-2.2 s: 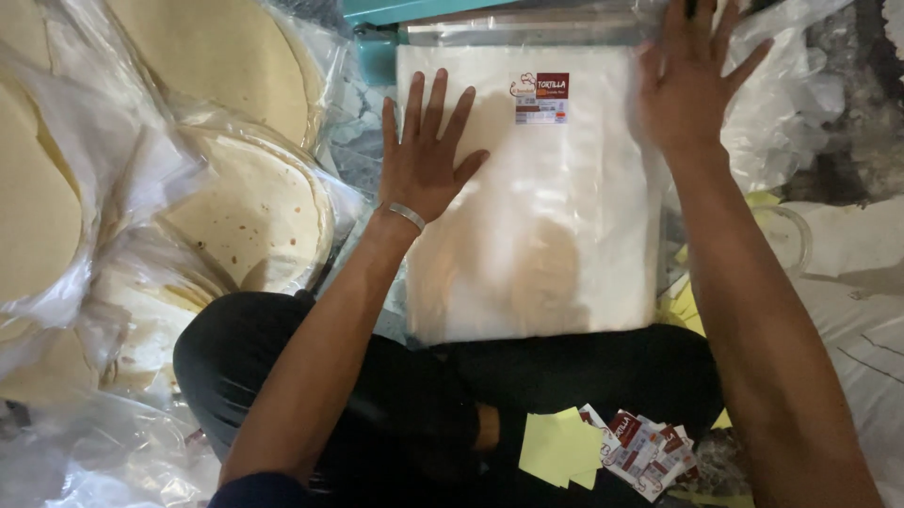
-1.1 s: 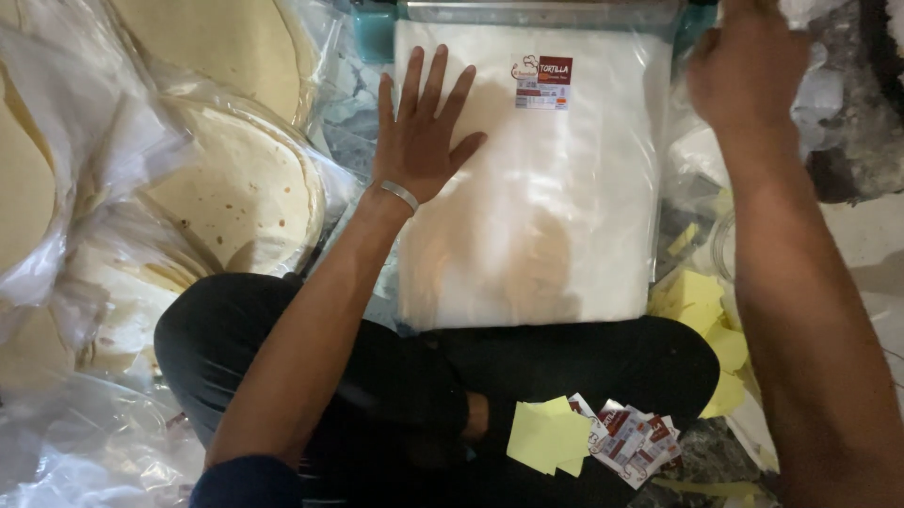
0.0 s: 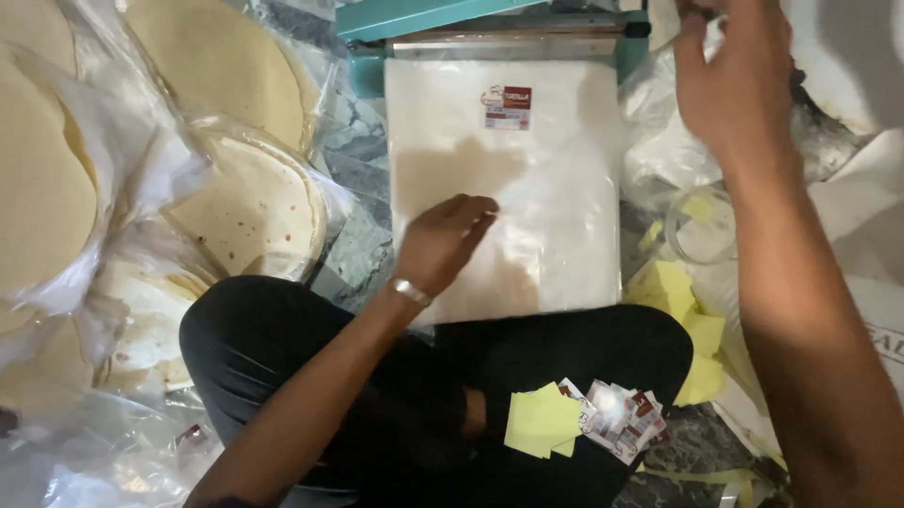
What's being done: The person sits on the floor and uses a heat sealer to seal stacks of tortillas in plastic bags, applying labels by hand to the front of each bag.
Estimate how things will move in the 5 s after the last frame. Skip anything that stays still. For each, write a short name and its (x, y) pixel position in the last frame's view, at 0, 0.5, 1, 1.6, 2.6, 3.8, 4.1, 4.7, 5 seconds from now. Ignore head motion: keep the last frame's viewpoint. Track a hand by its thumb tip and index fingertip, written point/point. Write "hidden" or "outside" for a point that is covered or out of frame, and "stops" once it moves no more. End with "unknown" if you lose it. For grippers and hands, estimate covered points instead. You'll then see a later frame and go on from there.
clear plastic bag with tortilla label: (504, 176) (335, 327) (154, 489) (154, 489) (154, 489) (154, 489) (154, 489) (154, 489) hidden
red and white tortilla label: hidden hidden hidden (615, 424) (537, 411) (566, 383) (561, 404) (595, 401) (551, 327)
yellow label backing paper: hidden hidden hidden hidden hidden (553, 444) (748, 385) hidden hidden
bunch of yellow-backed tortilla labels: (583, 421) (583, 421) (611, 409) (619, 417) (596, 412) stops
right hand: (696, 37)/outside (566, 433)/(559, 395) (565, 454)/(561, 434) (634, 452)/(626, 451) (580, 427)/(574, 417) (586, 418)/(584, 414) (767, 381)/(760, 377) (658, 351)/(629, 352) (588, 311)/(564, 315)

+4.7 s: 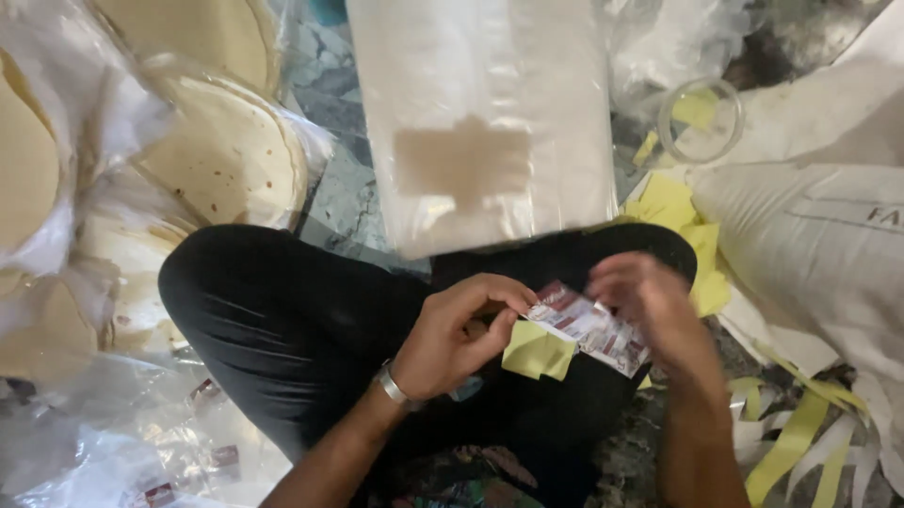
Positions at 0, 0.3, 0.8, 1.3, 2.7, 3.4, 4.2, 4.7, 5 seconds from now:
clear plastic bag: (484, 106) (484, 106) (484, 106) (484, 106) (476, 102) (476, 94) (477, 93) (473, 87) (468, 78)
red and white tortilla label: (562, 309) (515, 244) (472, 177) (478, 26) (470, 29) (479, 19) outside stops
left hand: (512, 311)/(520, 300) (457, 260)/(470, 242) (425, 161)/(439, 144) (425, 33)/(424, 8) (408, 17)/outside (446, 61)/outside (431, 57)/outside stops
right hand: (634, 263)/(606, 270) (557, 229)/(534, 237) (499, 163)/(484, 173) (507, 20)/(503, 30) (538, 15)/outside (487, 61)/(510, 3) (486, 29)/outside (495, 10)/outside (468, 29)/outside

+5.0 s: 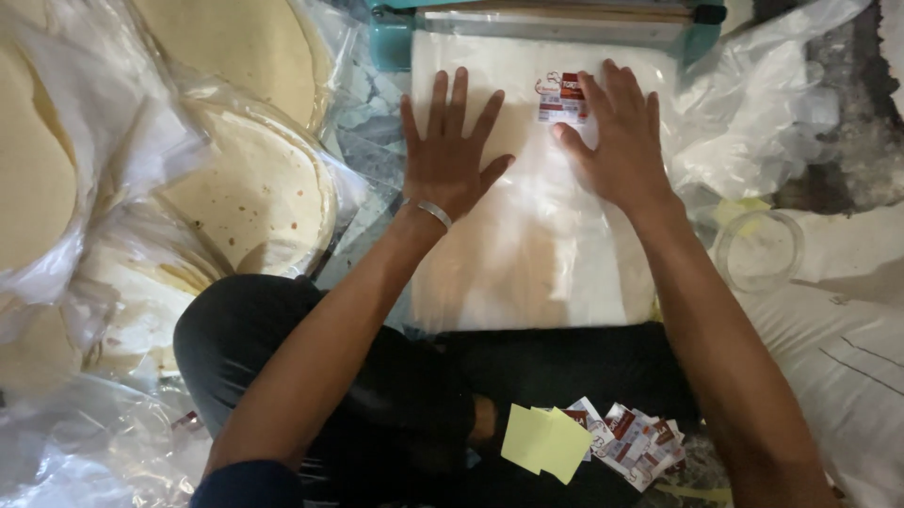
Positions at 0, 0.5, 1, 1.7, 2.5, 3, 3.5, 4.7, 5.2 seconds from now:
clear plastic bag: (540, 175) (542, 178) (542, 179) (538, 187) (530, 235) outside outside outside hidden
red and white tortilla label: (562, 97) (568, 94) (564, 96) (563, 98) (547, 168) outside outside hidden hidden
bunch of yellow-backed tortilla labels: (593, 442) (593, 442) (593, 442) (593, 442) (593, 442) (593, 442) (593, 442) (618, 456) (644, 453)
left hand: (511, 159)/(499, 93) (512, 155)/(498, 89) (512, 153)/(498, 88) (540, 283)/(549, 222) (469, 278)/(491, 259) outside outside outside/(627, 454) (613, 480)/(640, 455)
right hand: (557, 135)/(584, 78) (697, 81)/(743, 7) (733, 52)/outside (709, 62)/outside (806, 122)/(852, 23) (675, 358)/(671, 330) unknown

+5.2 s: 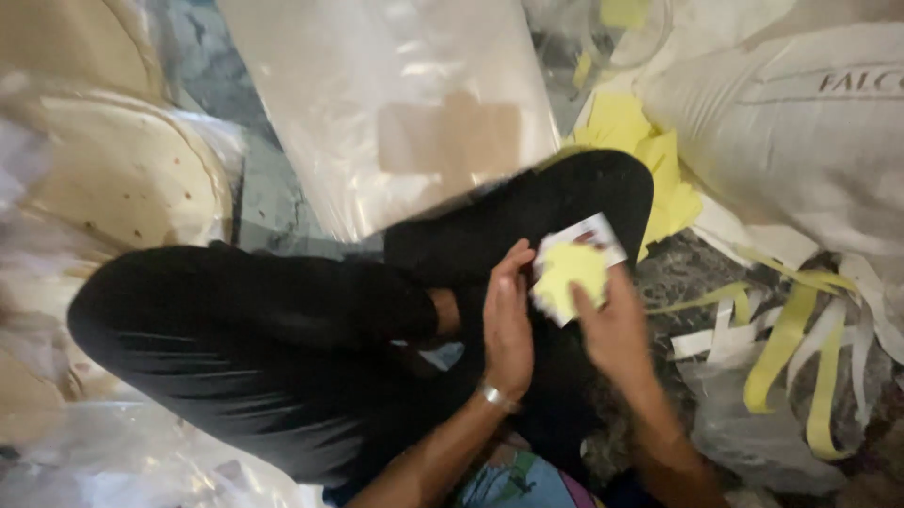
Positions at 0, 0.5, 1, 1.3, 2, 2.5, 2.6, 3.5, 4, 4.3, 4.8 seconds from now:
bunch of yellow-backed tortilla labels: (576, 270) (639, 20) (584, 53) stops
stack of clear plastic bags: (395, 85) (401, 71) (393, 65) (399, 67) (412, 70) (414, 67) (409, 60) (367, 77) (368, 77) (377, 75) (345, 83)
left hand: (496, 278)/(525, 251) (335, 137)/(273, 117) (316, 129)/(278, 119) (301, 128)/(281, 123) (317, 142)/(252, 108) (308, 134)/(260, 111) (306, 132)/(264, 116) (304, 141)/(285, 127) (384, 64)/(370, 41) (402, 62)/(380, 48) (389, 54)/(365, 84)
right hand: (577, 280)/(599, 241) (658, 24)/outside (506, 61)/(542, 14) (499, 60)/(519, 52) (491, 60)/(507, 54) (489, 57)/(493, 33) (491, 55)/(497, 32) (403, 98)/(407, 72) (382, 122)/(398, 85) (431, 87)/(454, 75) (362, 128)/(381, 92)

